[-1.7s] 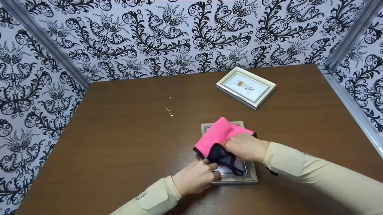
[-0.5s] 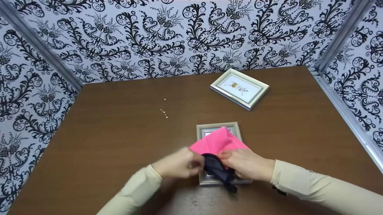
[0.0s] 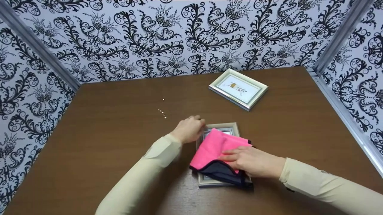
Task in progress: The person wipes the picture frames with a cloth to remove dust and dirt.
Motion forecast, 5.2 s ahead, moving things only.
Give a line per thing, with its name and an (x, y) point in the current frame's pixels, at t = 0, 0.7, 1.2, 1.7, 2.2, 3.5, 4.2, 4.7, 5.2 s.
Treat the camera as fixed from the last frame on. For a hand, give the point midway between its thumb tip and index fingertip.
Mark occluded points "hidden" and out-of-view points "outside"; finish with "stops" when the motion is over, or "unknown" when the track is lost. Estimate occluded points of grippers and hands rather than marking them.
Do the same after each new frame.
pink cloth with black trim: (220, 155) (241, 158) (215, 164) (236, 164) (237, 168) (244, 135) (239, 165) (204, 190) (238, 178)
silver picture frame with plant print: (222, 154) (225, 154) (225, 155) (225, 154) (226, 154) (210, 141) (207, 147) stops
left hand: (204, 131) (202, 132) (202, 132) (204, 131) (206, 131) (184, 132) stops
right hand: (232, 166) (238, 171) (223, 177) (244, 176) (239, 183) (249, 147) (240, 175) (211, 204) (245, 181)

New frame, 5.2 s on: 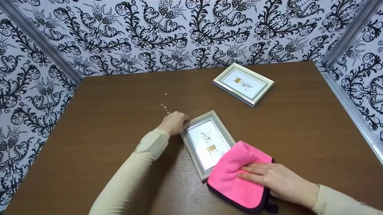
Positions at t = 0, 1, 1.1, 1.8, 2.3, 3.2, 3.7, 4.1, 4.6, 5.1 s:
pink cloth with black trim: (242, 176) (238, 151) (235, 150) (198, 144) (199, 148) (194, 143) (200, 169) (186, 146) (199, 172) (186, 147)
right hand: (249, 179) (247, 160) (243, 158) (203, 154) (204, 158) (200, 151) (207, 179) (189, 153) (205, 177) (191, 153)

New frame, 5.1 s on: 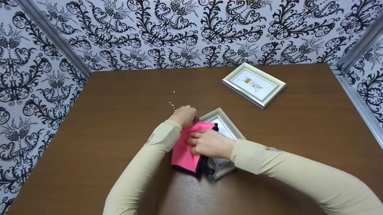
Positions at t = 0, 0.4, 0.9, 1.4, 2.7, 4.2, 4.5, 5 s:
pink cloth with black trim: (192, 147) (203, 168) (224, 162) (239, 134) (213, 124) (206, 125) (210, 111) (201, 132)
silver picture frame with plant print: (218, 142) (219, 141) (229, 143) (231, 145) (230, 144) (231, 150) stops
left hand: (194, 124) (194, 125) (214, 116) (208, 147) (213, 173) (209, 173) (207, 177) (207, 178)
right hand: (197, 153) (211, 172) (231, 165) (251, 136) (214, 136) (208, 134) (209, 119) (205, 141)

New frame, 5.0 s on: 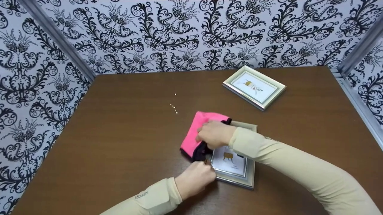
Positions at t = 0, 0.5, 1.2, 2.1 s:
pink cloth with black trim: (202, 134) (210, 115) (237, 105) (250, 124)
silver picture frame with plant print: (232, 152) (231, 151) (221, 129) (195, 94)
left hand: (208, 179) (208, 177) (202, 154) (180, 112)
right hand: (206, 143) (212, 124) (247, 99) (256, 135)

